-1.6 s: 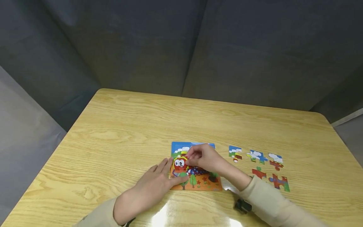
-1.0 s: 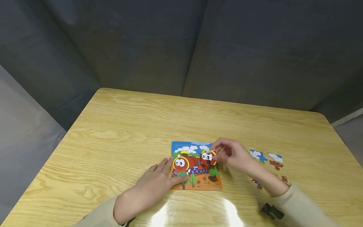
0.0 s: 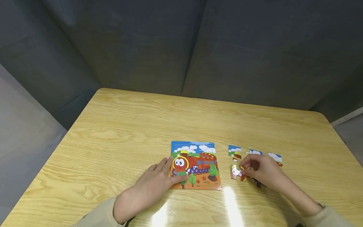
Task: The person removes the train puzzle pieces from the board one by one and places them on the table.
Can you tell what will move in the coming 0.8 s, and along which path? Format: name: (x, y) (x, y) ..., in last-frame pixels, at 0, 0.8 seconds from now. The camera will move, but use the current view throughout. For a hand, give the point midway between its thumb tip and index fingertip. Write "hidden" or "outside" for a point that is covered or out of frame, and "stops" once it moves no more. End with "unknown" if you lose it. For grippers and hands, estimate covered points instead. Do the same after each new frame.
right hand: (244, 168) (228, 169)

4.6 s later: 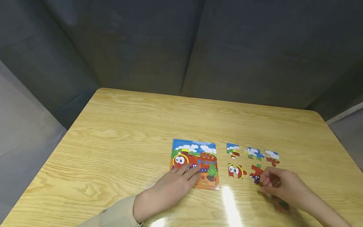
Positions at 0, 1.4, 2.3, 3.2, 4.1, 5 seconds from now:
puzzle piece with blue wheels and red stars: hidden (195, 177) (227, 176) (258, 198) stops
left hand: (199, 176) (196, 200) (196, 199) unknown
right hand: (263, 184) (202, 170) (234, 170) (264, 191) (229, 180) (195, 166)

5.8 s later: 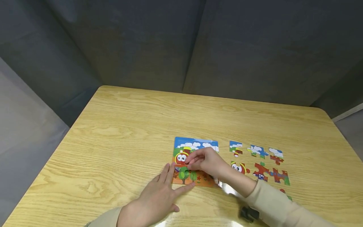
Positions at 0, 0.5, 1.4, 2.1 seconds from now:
corner puzzle piece with green tree: (183, 173) (201, 170) (238, 190) (240, 192)
right hand: (192, 164) (211, 161) (246, 181) (248, 181)

